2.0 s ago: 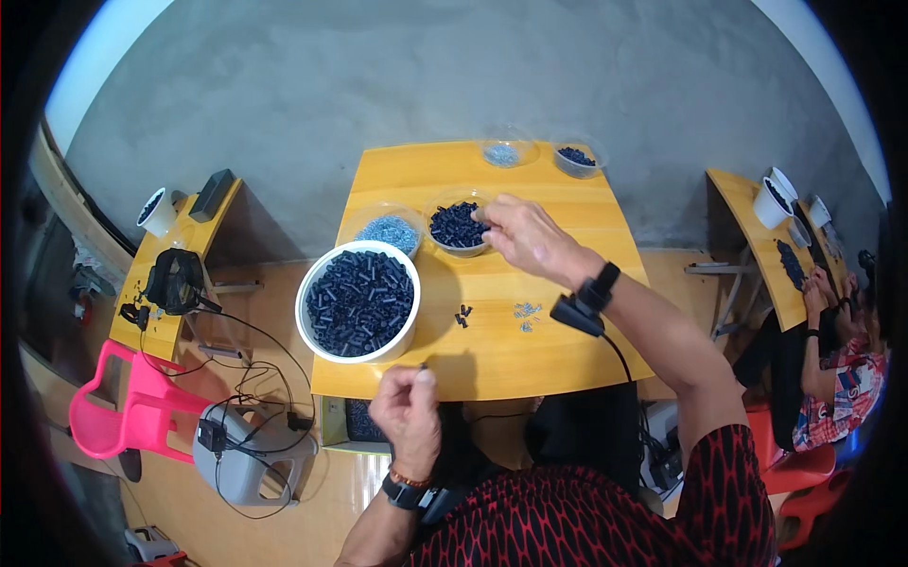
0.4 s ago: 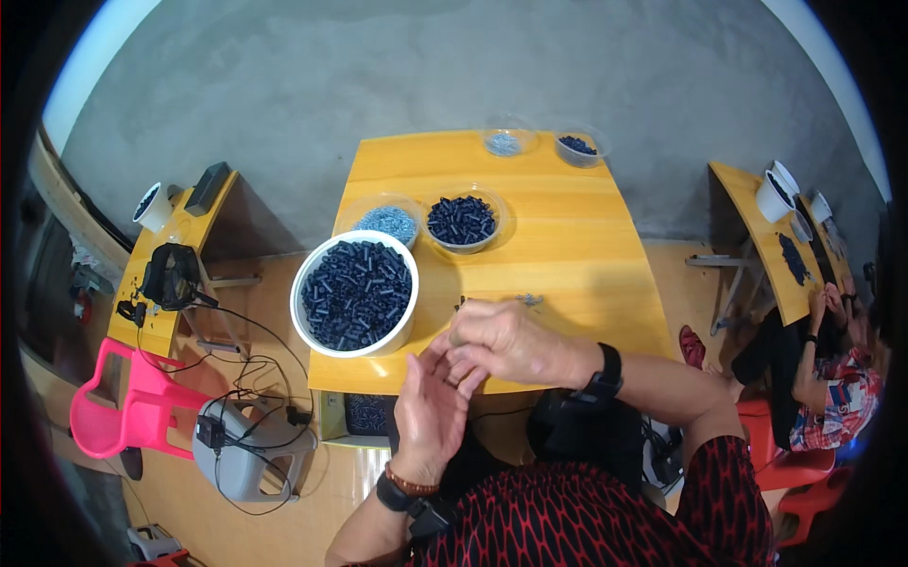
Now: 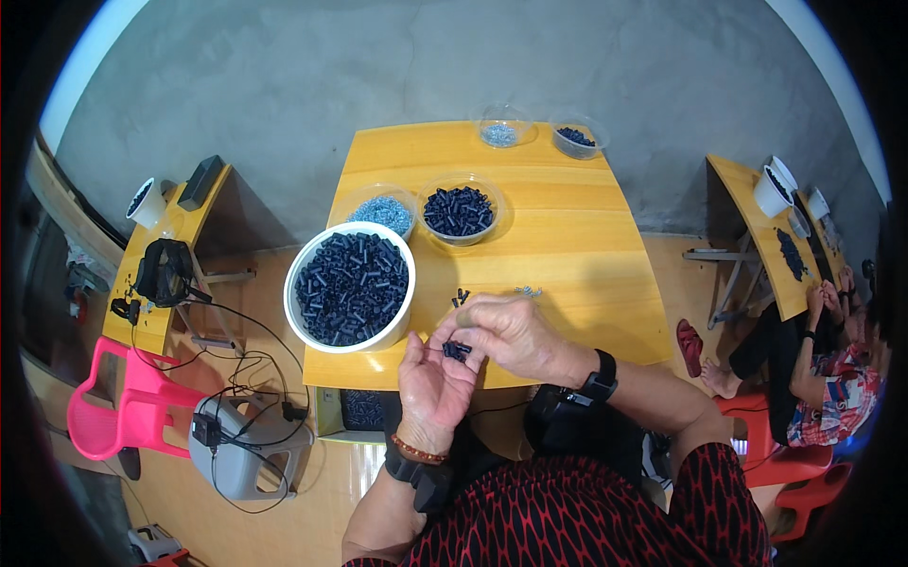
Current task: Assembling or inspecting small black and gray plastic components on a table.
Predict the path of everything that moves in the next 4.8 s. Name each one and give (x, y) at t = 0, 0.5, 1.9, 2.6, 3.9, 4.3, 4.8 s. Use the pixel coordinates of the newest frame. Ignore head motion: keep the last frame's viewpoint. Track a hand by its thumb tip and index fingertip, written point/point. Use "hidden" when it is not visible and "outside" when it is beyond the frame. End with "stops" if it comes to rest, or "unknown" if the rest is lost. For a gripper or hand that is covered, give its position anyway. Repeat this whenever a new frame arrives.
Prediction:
small black plastic tube: hidden hidden (456, 337) (497, 352) stops
left hand: (409, 332)/(451, 314) (412, 331)/(456, 309) (459, 341)/(458, 346) (494, 354)/(494, 355) (489, 357)/(488, 359) (491, 353)/(490, 351) (496, 354)/(494, 355)
right hand: (462, 344)/(457, 337) (473, 358)/(472, 344) (504, 302)/(499, 295) (545, 305)/(554, 307) (549, 319)/(557, 315) (511, 346)/(509, 345) (507, 341)/(504, 335)

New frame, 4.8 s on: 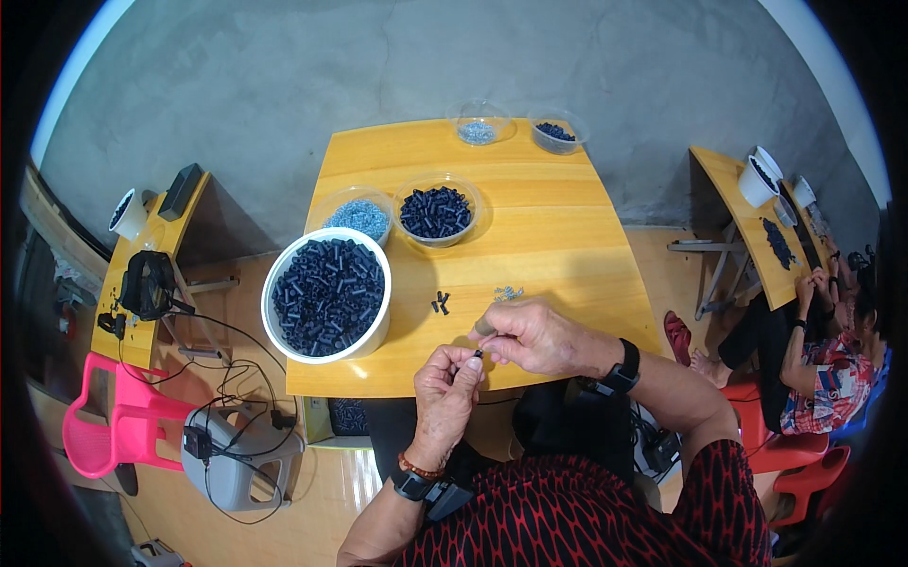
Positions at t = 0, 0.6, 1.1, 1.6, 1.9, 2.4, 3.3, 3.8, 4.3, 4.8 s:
small black plastic tube: (478, 354) (481, 354) (475, 352) (457, 345) (455, 346) (459, 347) (464, 347) (465, 348) (466, 350) (453, 349)
left hand: (478, 358)/(476, 359) (480, 357)/(478, 362) (474, 355)/(472, 361) (457, 347)/(458, 354) (453, 347)/(456, 351) (457, 349)/(457, 350) (461, 349)/(464, 356) (456, 349)/(458, 354) (458, 353)/(459, 361) (466, 355)/(466, 365)
right hand: (489, 345)/(486, 339) (489, 354)/(490, 348) (489, 355)/(490, 348) (465, 301)/(465, 297) (458, 302)/(458, 296) (472, 326)/(470, 324) (474, 339)/(477, 339) (467, 347)/(458, 344) (469, 367)/(468, 349) (475, 374)/(469, 357)

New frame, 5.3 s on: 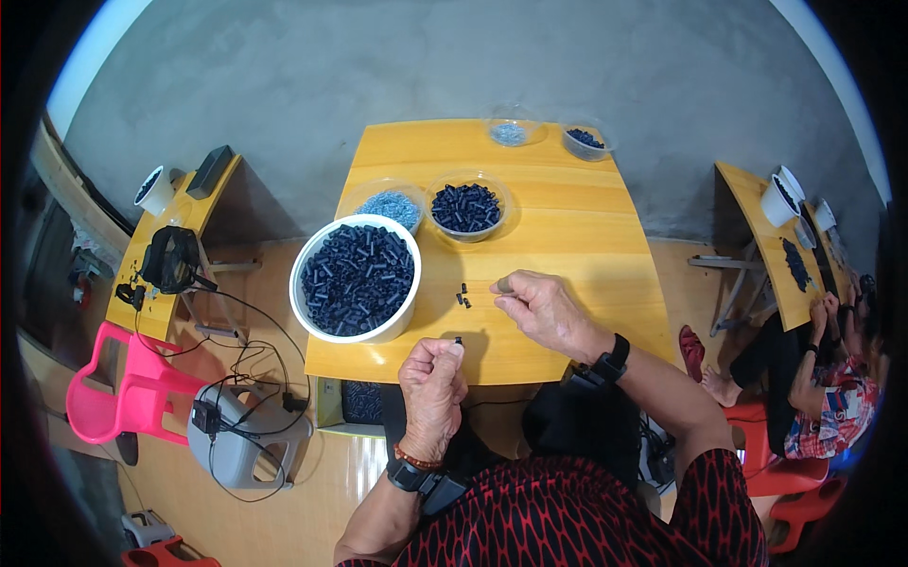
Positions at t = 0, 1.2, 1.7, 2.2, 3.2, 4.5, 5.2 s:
handful of small black plastic tubes: hidden (429, 381) (459, 359) hidden hidden hidden hidden
small black plastic tube: hidden hidden hidden (484, 344) (496, 361) (485, 351) (487, 353)
left hand: (450, 346)/(448, 354) (369, 356)/(428, 346) (402, 330)/(464, 317) (455, 345)/(461, 336) (492, 365)/(487, 362) (482, 355)/(477, 356) (483, 357)/(483, 352)
right hand: (502, 300)/(501, 292) (480, 364)/(479, 354) (478, 363)/(469, 349) (488, 350)/(489, 343) (506, 359)/(500, 356) (534, 305)/(544, 305) (507, 341)/(505, 339)

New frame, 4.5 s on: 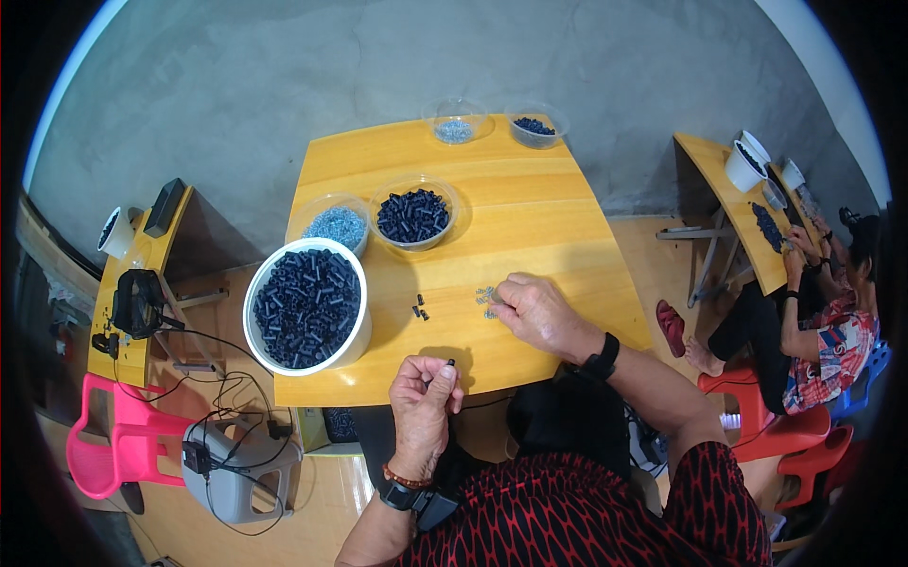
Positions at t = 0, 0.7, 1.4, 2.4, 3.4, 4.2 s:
right hand: (498, 307)/(508, 305) (471, 348)/(470, 346) (459, 353)/(460, 356) (454, 354)/(460, 352) (455, 301)/(450, 301) (449, 348)/(444, 343)

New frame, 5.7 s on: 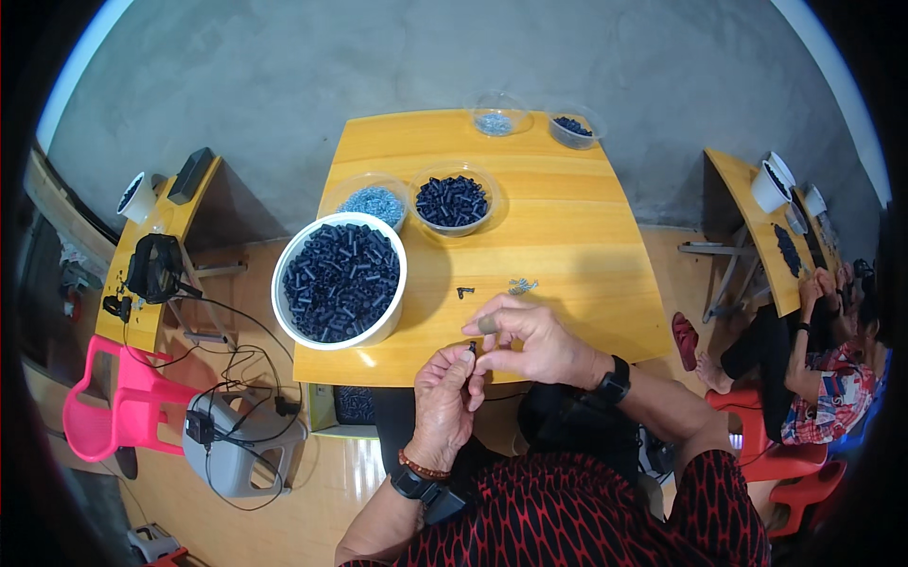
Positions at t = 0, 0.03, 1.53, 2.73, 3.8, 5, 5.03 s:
handful of small black plastic tubes: hidden hidden hidden (406, 380) (461, 362) hidden hidden
left hand: (465, 352)/(472, 352) (464, 351)/(471, 353) (294, 375)/(309, 381) (356, 354)/(407, 332) (446, 327)/(463, 332) (445, 327)/(452, 328) (447, 327)/(454, 326)
right hand: (484, 359)/(471, 336) (483, 361)/(470, 334) (452, 274)/(427, 262) (480, 331)/(468, 323) (477, 349)/(476, 343) (546, 293)/(542, 296) (558, 285)/(553, 289)

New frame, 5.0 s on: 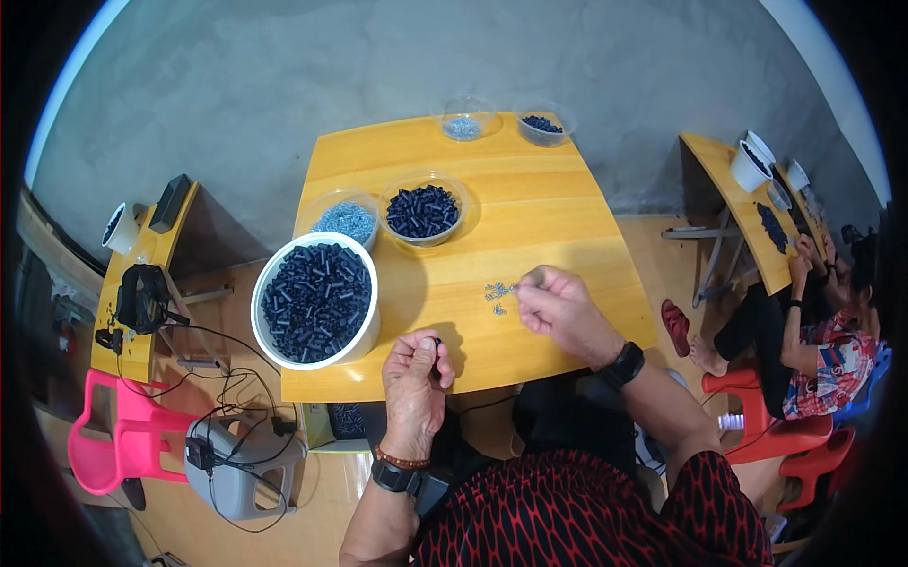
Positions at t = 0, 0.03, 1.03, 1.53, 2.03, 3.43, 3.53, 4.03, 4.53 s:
small black plastic tube: (437, 342) (439, 342) (442, 335) (443, 335) (452, 336) (463, 345) (460, 341) (452, 339) hidden
left hand: (424, 337)/(432, 337) (426, 337)/(433, 336) (433, 333)/(438, 328) (438, 337)/(438, 328) (447, 337)/(446, 331) (454, 337)/(458, 348) (453, 337)/(458, 348) (441, 337)/(449, 344) (438, 337)/(444, 349)
right hand: (523, 295)/(519, 299) (534, 286)/(529, 291) (516, 308)/(525, 305) (531, 311)/(527, 304) (518, 325)/(524, 319) (469, 334)/(479, 328) (467, 332)/(476, 330) (469, 336)/(469, 333) (460, 355)/(461, 352)

